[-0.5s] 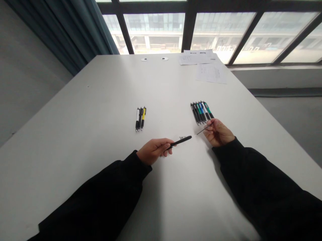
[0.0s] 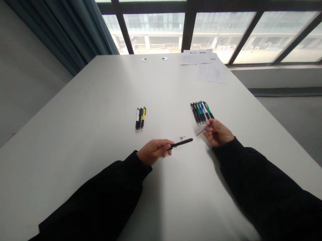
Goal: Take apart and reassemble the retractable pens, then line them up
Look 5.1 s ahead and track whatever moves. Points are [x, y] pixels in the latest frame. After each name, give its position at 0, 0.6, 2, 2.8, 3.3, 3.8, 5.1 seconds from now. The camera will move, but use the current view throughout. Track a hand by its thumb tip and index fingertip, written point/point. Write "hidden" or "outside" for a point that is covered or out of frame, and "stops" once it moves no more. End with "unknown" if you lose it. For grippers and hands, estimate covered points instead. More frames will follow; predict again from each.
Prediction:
black retractable pen: [179, 143] [181, 143] [179, 142] [174, 136] stops
thin ink refill: [204, 129] [198, 137] hidden hidden hidden hidden hidden
small metal spring: [184, 137] [184, 137] [184, 137] [192, 130] [191, 132] hidden hidden
silver pen tip cone: [181, 138] [181, 138] [181, 138] [181, 138] [181, 138] [181, 138] [189, 133]
left hand: [172, 145]/[176, 148] [174, 148]/[178, 149] [177, 148]/[180, 144] [170, 140]/[172, 137] stops
right hand: [212, 122]/[210, 121] [195, 140]/[191, 134] [194, 142]/[190, 131] [199, 130]/[197, 131] [198, 132]/[196, 131] [193, 136]/[191, 134] [189, 135]/[187, 132]

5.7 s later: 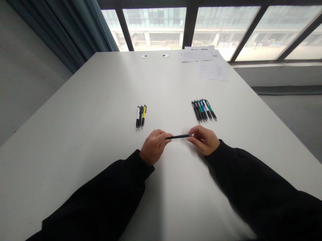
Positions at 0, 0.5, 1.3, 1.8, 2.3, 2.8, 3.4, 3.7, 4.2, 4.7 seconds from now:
black retractable pen: [177, 137] [176, 137] [167, 143] [168, 147] [168, 137] [192, 113] stops
yellow retractable pen: [144, 116] [144, 116] [144, 116] [144, 116] [144, 116] [144, 116] [143, 115] [150, 117] [189, 130] [173, 125]
left hand: [170, 139]/[173, 136] [171, 139]/[174, 136] [169, 136]/[166, 117] [170, 135]/[170, 123] [168, 128]/[161, 115] [148, 124]/[143, 124] [147, 123]/[143, 123] [146, 123]/[145, 123] [177, 138]/[173, 140] [158, 127]/[157, 125]
right hand: [188, 138]/[189, 135] [192, 133]/[191, 141] [172, 161]/[167, 160] [172, 161]/[168, 160] [176, 149]/[180, 153] [195, 123]/[199, 127] [193, 124]/[200, 129] [188, 129]/[196, 135] [190, 129]/[190, 126] [192, 127]/[193, 124]

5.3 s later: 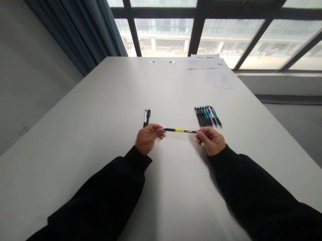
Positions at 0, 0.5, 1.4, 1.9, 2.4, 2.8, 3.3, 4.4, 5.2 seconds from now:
yellow retractable pen: [180, 131] [181, 132] [180, 135] [180, 136] [179, 135] [181, 133] [174, 136] [179, 146] [179, 144]
left hand: [165, 129]/[162, 129] [163, 129]/[163, 133] [163, 129]/[161, 141] [164, 129]/[160, 143] [163, 128]/[162, 139] [166, 130]/[165, 133] [161, 126]/[165, 128] [183, 150]/[180, 147] [180, 148]/[178, 145]
right hand: [199, 132]/[199, 132] [199, 130]/[199, 135] [198, 129]/[199, 142] [198, 130]/[200, 144] [196, 131]/[198, 144] [196, 133]/[197, 134] [188, 146]/[189, 149] [186, 146]/[185, 147] [185, 146]/[185, 141]

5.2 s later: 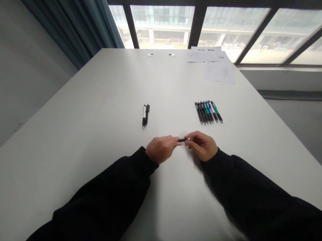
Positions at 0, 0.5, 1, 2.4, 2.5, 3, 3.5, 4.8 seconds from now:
yellow retractable pen: [180, 140] [180, 140] [180, 140] [147, 143] stops
left hand: [181, 144]/[178, 141] [180, 144]/[179, 139] [180, 143]/[179, 140] [176, 142]/[175, 144] [176, 141]/[174, 144] [179, 143]/[175, 146] [180, 145]/[173, 148] [182, 147]/[172, 148]
right hand: [185, 142]/[186, 137] [185, 139]/[187, 139] [186, 142]/[186, 139] [185, 143]/[184, 140] [187, 141]/[185, 139] [193, 139]/[187, 136] [193, 140]/[186, 136] [189, 148]/[187, 146]

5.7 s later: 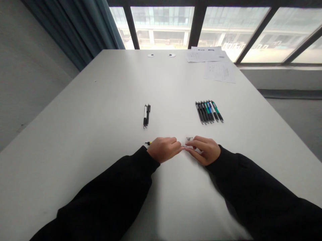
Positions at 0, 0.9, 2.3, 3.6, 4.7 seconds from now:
yellow retractable pen: [148, 143] [158, 141] [181, 154] [181, 155] [179, 145]
thin ink refill: [184, 147] [192, 140] [188, 140] [188, 141] [211, 131]
left hand: [184, 148]/[175, 149] [181, 144]/[188, 136] [164, 126]/[166, 128] [182, 159]/[180, 154] [180, 145]/[182, 145]
right hand: [189, 149]/[187, 146] [200, 141]/[200, 141] [202, 138]/[201, 140] [198, 143]/[196, 141] [219, 127]/[215, 126]

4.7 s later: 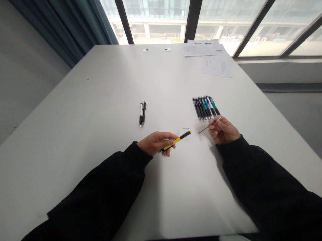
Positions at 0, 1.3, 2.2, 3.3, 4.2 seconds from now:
thin ink refill: [208, 127] [197, 134] hidden hidden hidden
small metal spring: [186, 128] [186, 128] [186, 128] [193, 125] [191, 128]
right hand: [215, 122]/[212, 121] [198, 136]/[197, 130] [198, 131]/[195, 127] [200, 125]/[199, 127] [201, 130]/[195, 129]

